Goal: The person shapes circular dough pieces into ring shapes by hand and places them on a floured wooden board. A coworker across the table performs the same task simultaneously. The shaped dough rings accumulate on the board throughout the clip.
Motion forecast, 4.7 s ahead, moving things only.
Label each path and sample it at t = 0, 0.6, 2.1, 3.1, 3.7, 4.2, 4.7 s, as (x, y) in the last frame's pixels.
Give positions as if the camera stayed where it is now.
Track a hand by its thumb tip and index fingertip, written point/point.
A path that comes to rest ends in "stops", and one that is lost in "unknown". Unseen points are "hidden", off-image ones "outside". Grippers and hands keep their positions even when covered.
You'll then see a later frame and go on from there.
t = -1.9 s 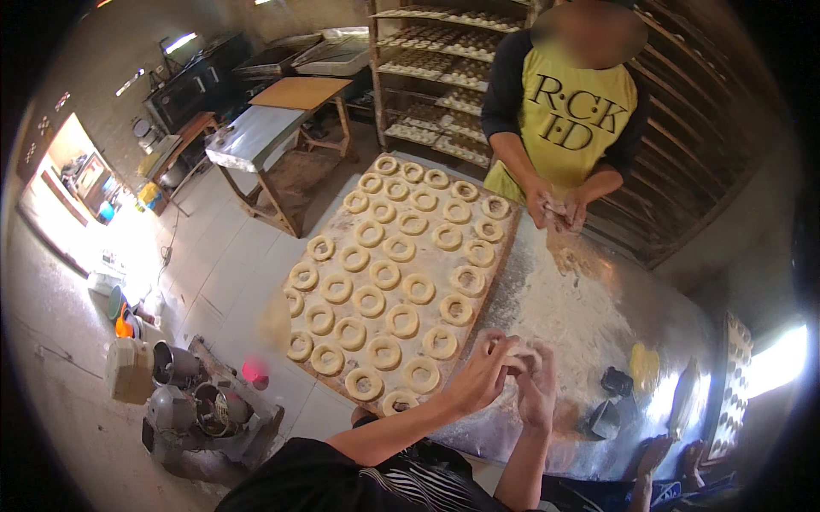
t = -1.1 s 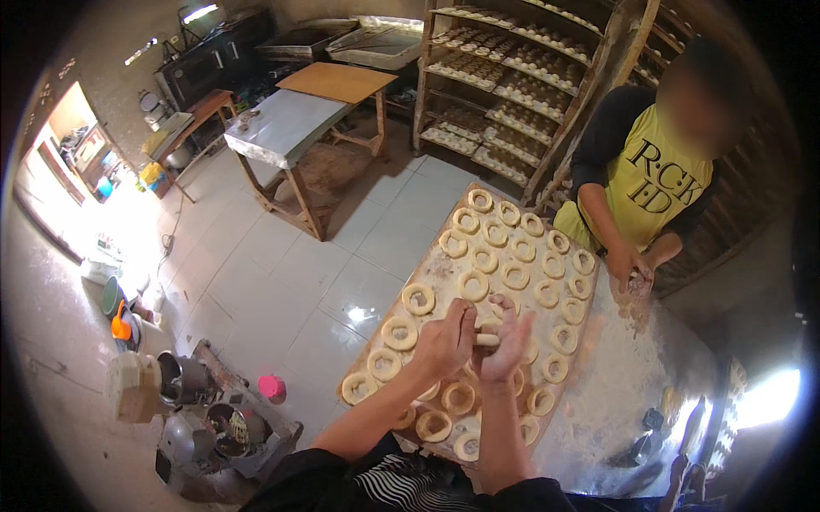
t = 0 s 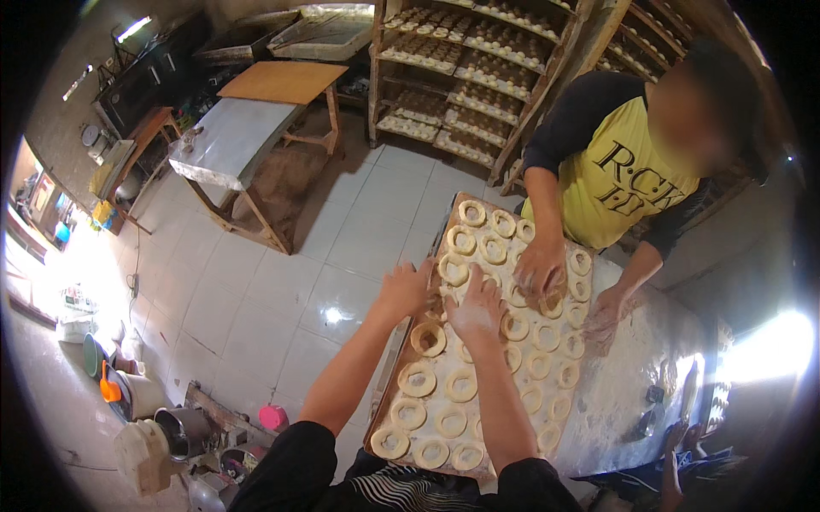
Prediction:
pale dough piece: hidden hidden hidden (499, 451) (606, 393) (617, 404) (614, 415)
pale dough piece: hidden hidden (506, 429) (516, 464) (610, 390) hidden hidden
left hand: (433, 299)/(428, 261) (339, 307)/(329, 285) (409, 486)/(410, 481) (487, 454)/(494, 438) (601, 396)/(602, 383) (613, 406)/(609, 400) (597, 419)/(604, 401)
right hand: (453, 300)/(476, 266) (498, 397)/(509, 371) (536, 492)/(530, 487) (524, 462)/(527, 448) (608, 393)/(617, 382) (606, 403)/(612, 390) (617, 412)/(608, 395)

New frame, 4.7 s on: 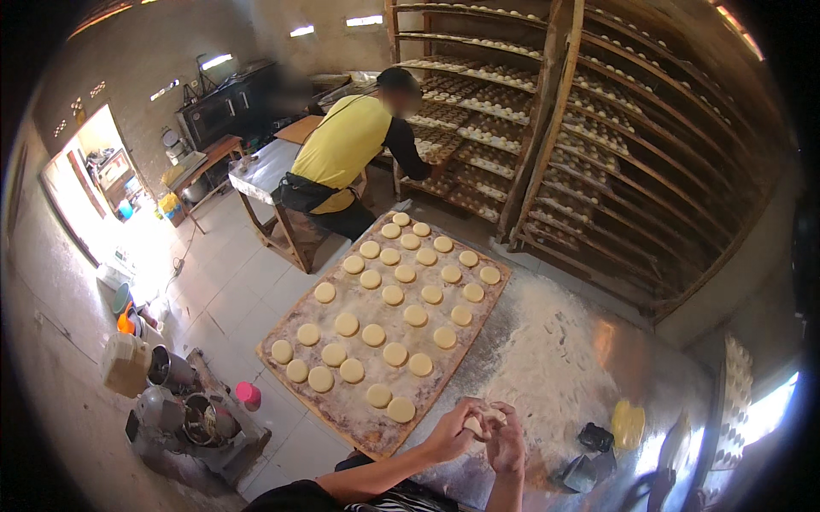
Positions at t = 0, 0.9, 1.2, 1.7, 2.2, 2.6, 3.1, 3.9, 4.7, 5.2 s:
pale dough piece: (484, 421) (375, 435) stops
pale dough piece: (378, 396) (378, 396) (378, 396) (378, 396) (379, 394) (513, 393) (507, 433) (410, 403) (413, 416) (414, 407)
pale dough piece: (401, 410) (401, 410) (401, 410) (401, 410) (403, 409) (521, 430) (495, 410) stops
left hand: (476, 430)/(486, 407) (388, 413)/(390, 413) (384, 423)/(390, 418) (386, 416)/(390, 383) (381, 403)/(387, 391) (513, 391)/(518, 382) (502, 439)/(500, 429) (417, 408)/(418, 394) (424, 399)/(427, 391) (408, 392)/(410, 362)
right hand: (504, 429)/(498, 405) (392, 425)/(400, 406) (394, 439)/(410, 415) (398, 442)/(439, 439) (398, 412)/(411, 405) (528, 428)/(539, 418) (504, 437)/(520, 422) (454, 411)/(447, 384) (436, 406)/(456, 389) (420, 410)/(454, 391)

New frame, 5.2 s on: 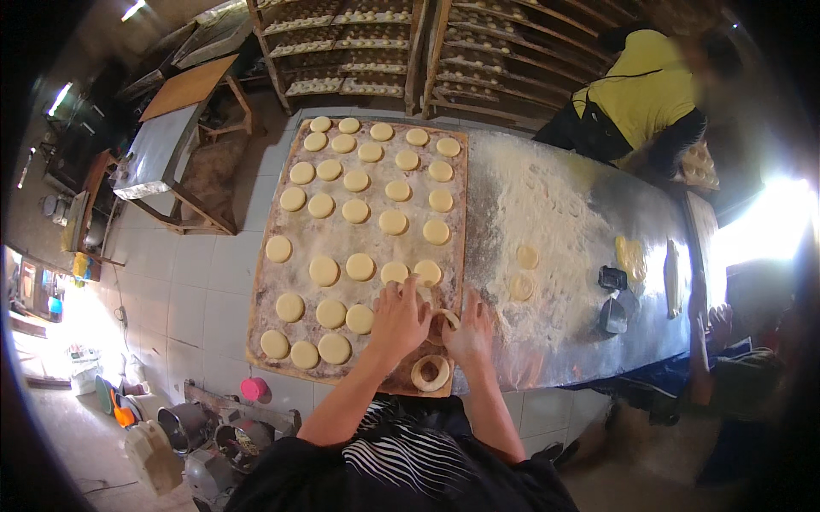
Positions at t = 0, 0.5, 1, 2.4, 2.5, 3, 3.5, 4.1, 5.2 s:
pale dough piece: (395, 273) (395, 271) (503, 274) (504, 276) (504, 276) (504, 276) (504, 276) (504, 276) (494, 295)
pale dough piece: (428, 271) (428, 271) (556, 277) (465, 306) (463, 306) (447, 285) (463, 272) (442, 276) (438, 280)
left hand: (427, 309)/(413, 277) (398, 282)/(384, 259) (505, 279)/(504, 267) (451, 286)/(452, 276) (445, 283)/(446, 274) (448, 273)/(448, 261) (464, 260)/(453, 241) (420, 284)/(417, 242) (495, 304)/(492, 290)
right hand: (447, 321)/(471, 285) (445, 297)/(457, 273) (544, 278)/(549, 267) (488, 277)/(467, 251) (484, 291)/(464, 251) (471, 302)/(461, 254) (475, 263)/(468, 243) (442, 280)/(465, 241) (496, 292)/(500, 256)

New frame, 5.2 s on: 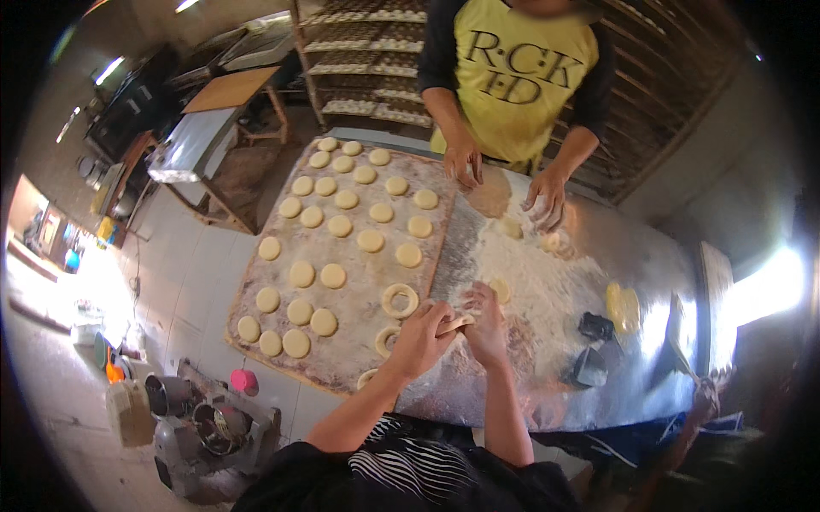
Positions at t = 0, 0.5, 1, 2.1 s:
pale dough piece: (455, 324) (426, 339) (387, 326) (375, 317)
left hand: (451, 331)/(448, 317) (400, 321)/(399, 309) (392, 321)/(392, 313) (370, 285)/(388, 292)
right hand: (457, 321)/(467, 287) (459, 313)/(435, 287) (379, 325)/(397, 287) (385, 296)/(386, 280)

